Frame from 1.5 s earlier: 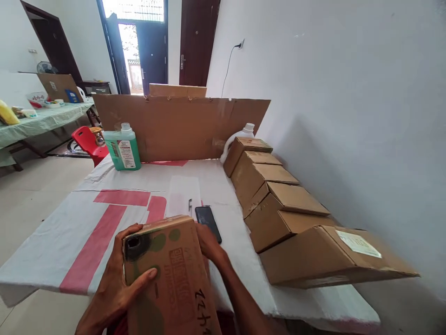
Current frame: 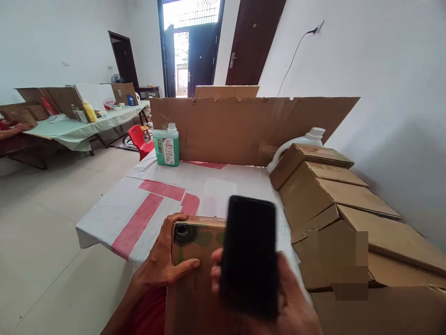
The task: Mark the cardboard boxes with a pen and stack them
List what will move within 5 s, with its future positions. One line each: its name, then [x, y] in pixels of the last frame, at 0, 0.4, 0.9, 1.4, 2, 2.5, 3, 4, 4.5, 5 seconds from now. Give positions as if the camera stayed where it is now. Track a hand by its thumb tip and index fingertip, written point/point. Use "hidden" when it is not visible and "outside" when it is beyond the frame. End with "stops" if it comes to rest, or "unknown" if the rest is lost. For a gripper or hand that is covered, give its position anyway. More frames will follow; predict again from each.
green-printed coconut cardboard box: [195, 279] [218, 258] [223, 256] [230, 245] [197, 269] [200, 257] [180, 250] [161, 155] stops
black smartphone: [249, 258] [172, 278] [180, 274] [203, 271] [257, 246] [259, 251] stops
left hand: [196, 258]/[188, 218] [160, 260]/[170, 281] [164, 265]/[172, 274] [190, 251]/[182, 217] [180, 230]/[171, 216] [172, 210]/[173, 201] [135, 244]/[156, 240] [148, 156]/[150, 159] [153, 156]/[147, 160] [233, 229]/[223, 208]
right hand: [272, 247]/[231, 249] [190, 253]/[149, 291] [192, 250]/[157, 283] [219, 249]/[181, 266] [269, 240]/[266, 252] [266, 251]/[266, 249] [229, 266]/[216, 243] [168, 167]/[174, 162] [166, 179]/[173, 172] [327, 279]/[317, 260]

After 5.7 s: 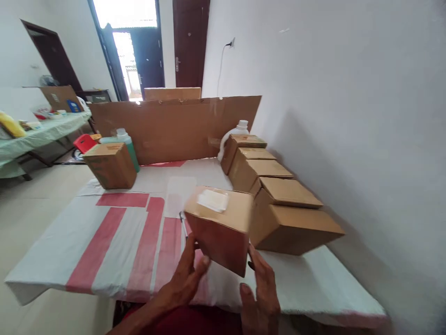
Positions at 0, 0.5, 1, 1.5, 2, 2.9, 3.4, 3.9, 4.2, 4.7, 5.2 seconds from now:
pen with black grip: [183, 223] [183, 223] [183, 223] [183, 223] [183, 223] [183, 227] [204, 218] [200, 209] [189, 212] [191, 227] [191, 227]
narrow cardboard box with white label: [220, 228] [121, 237] [134, 226] [148, 229] [151, 241] [141, 267] [145, 265] [151, 263] [155, 262] [155, 267] [157, 268]
left hand: [205, 254]/[199, 227] [119, 241]/[136, 235] [130, 251]/[135, 236] [158, 247]/[160, 222] [144, 221]/[143, 234] [151, 239]/[149, 214] [161, 241]/[159, 213] [160, 240]/[158, 212] [153, 237]/[151, 212] [154, 239]/[154, 212] [162, 239]/[161, 213]
right hand: [246, 283]/[250, 250] [147, 278]/[140, 254] [171, 230]/[165, 222] [188, 217]/[173, 226] [167, 230]/[169, 212] [181, 235]/[188, 238] [187, 218]/[185, 218] [182, 205]/[180, 209] [186, 222]/[190, 222] [209, 234]/[219, 230] [218, 229]/[218, 232]

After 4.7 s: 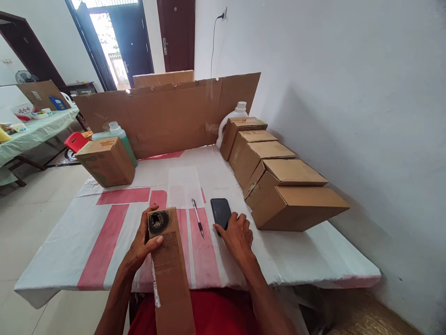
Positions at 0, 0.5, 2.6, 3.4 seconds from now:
black smartphone: [222, 215] [225, 218] [188, 238] [228, 217]
right hand: [215, 223]/[224, 217] [224, 217]/[224, 219] [205, 222]/[180, 231] [234, 213]/[219, 207]

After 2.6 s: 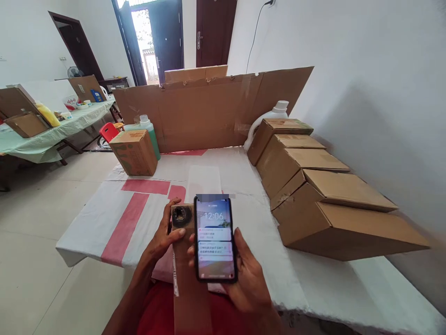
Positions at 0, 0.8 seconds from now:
right hand: [230, 224]/[200, 229] [260, 221]/[243, 212]

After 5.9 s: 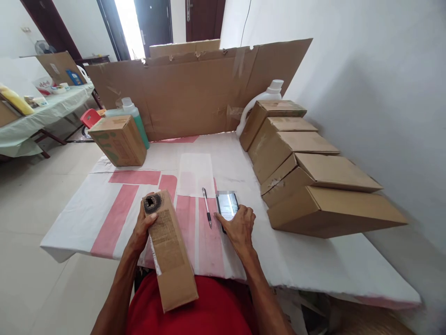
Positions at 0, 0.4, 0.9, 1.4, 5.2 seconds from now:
narrow cardboard box with white label: [169, 251] [168, 251] [161, 250] [153, 248] [113, 154]
flat square cardboard box: [331, 212] [331, 212] [331, 212] [331, 212] [159, 214]
right hand: [219, 210]/[234, 207] [221, 212]/[236, 208] [216, 219]/[229, 206] [178, 263]/[175, 227] [170, 245]/[159, 228]

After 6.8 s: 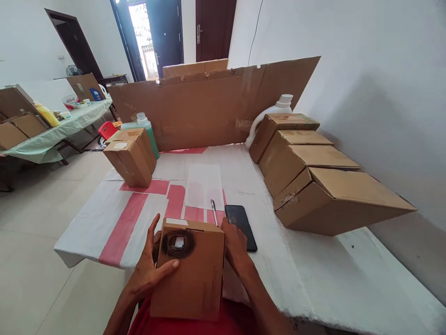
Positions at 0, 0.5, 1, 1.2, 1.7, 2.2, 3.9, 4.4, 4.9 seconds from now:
black smartphone: [241, 226] [241, 226] [241, 226] [241, 226] [241, 226] [237, 221] [182, 275] [180, 268] [202, 259]
pen with black grip: [215, 214] [252, 213] [203, 234] [209, 231] [224, 195] [207, 210] stops
left hand: [177, 257]/[155, 216] [183, 252]/[167, 220] [185, 254]/[169, 221] [183, 255]/[168, 222] [171, 250]/[156, 225] [173, 250]/[155, 220] unknown
right hand: [217, 226]/[217, 228] [226, 213]/[223, 216] [184, 236]/[182, 237] [191, 237]/[191, 243] [217, 206]/[220, 212] [226, 228]/[235, 225] [196, 258]/[174, 272] [197, 257]/[178, 268] [217, 247]/[194, 254]

